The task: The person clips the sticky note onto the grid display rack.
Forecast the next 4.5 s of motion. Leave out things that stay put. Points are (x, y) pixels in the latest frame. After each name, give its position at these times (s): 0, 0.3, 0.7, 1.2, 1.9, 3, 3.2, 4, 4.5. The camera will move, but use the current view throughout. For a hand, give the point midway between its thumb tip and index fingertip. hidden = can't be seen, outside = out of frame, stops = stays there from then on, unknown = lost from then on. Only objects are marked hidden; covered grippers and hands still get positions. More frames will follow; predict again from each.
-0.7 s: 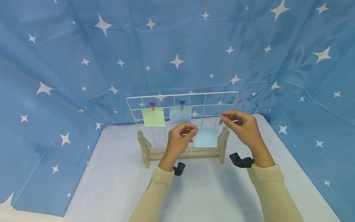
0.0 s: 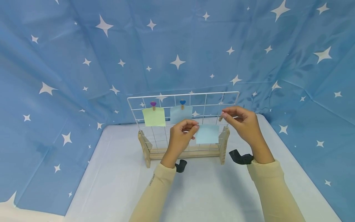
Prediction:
light blue sticky note: (207, 134) (208, 133) (209, 131) (210, 129) (210, 125) (212, 120) (212, 119) (213, 116) (213, 115)
small wooden clothespin: (221, 118) (221, 117) (222, 115) (222, 113) (221, 111) (223, 107) (224, 106) (224, 105) (222, 103)
left hand: (202, 126) (202, 124) (203, 123) (204, 120) (204, 118) (206, 112) (206, 112) (207, 107) (208, 106)
right hand: (226, 114) (226, 113) (227, 111) (227, 110) (227, 108) (230, 104) (231, 103) (230, 102) (229, 101)

